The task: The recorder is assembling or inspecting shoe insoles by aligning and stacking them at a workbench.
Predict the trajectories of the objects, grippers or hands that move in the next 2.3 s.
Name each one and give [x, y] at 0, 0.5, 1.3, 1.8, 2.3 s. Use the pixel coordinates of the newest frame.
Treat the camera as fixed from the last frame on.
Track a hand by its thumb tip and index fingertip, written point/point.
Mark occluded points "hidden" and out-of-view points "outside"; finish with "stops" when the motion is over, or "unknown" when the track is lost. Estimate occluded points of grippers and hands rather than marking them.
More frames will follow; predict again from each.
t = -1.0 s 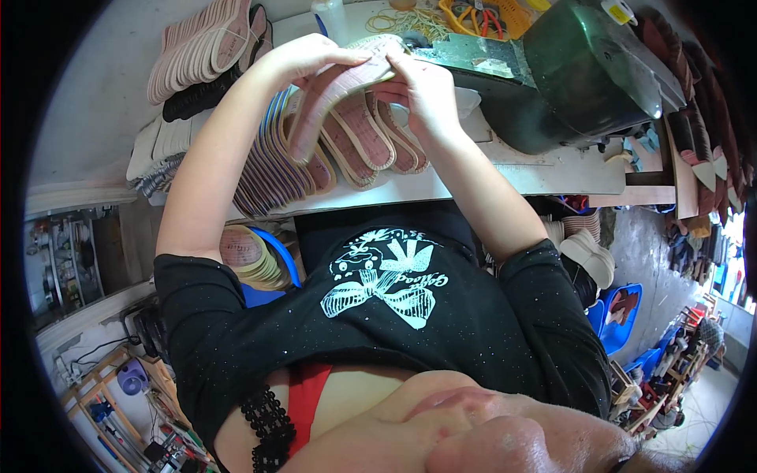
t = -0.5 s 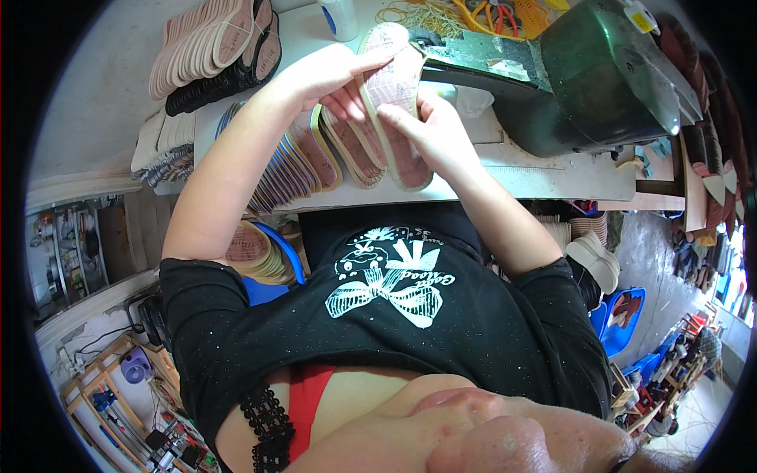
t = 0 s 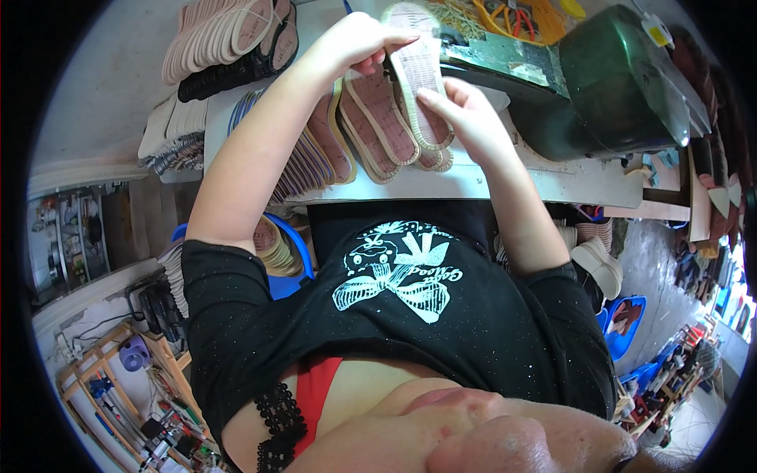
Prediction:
pink insole with beige trim: [418, 73] [329, 111] [325, 118] [337, 119] [317, 165]
left hand: [420, 39]/[386, 54] [303, 71]/[338, 77] [267, 104]/[310, 68] [277, 105]/[284, 81] [278, 146]/[318, 96]
right hand: [420, 92]/[410, 95] [347, 196]/[337, 145] [345, 167]/[341, 112] [368, 124]/[338, 133] [343, 193]/[322, 165]

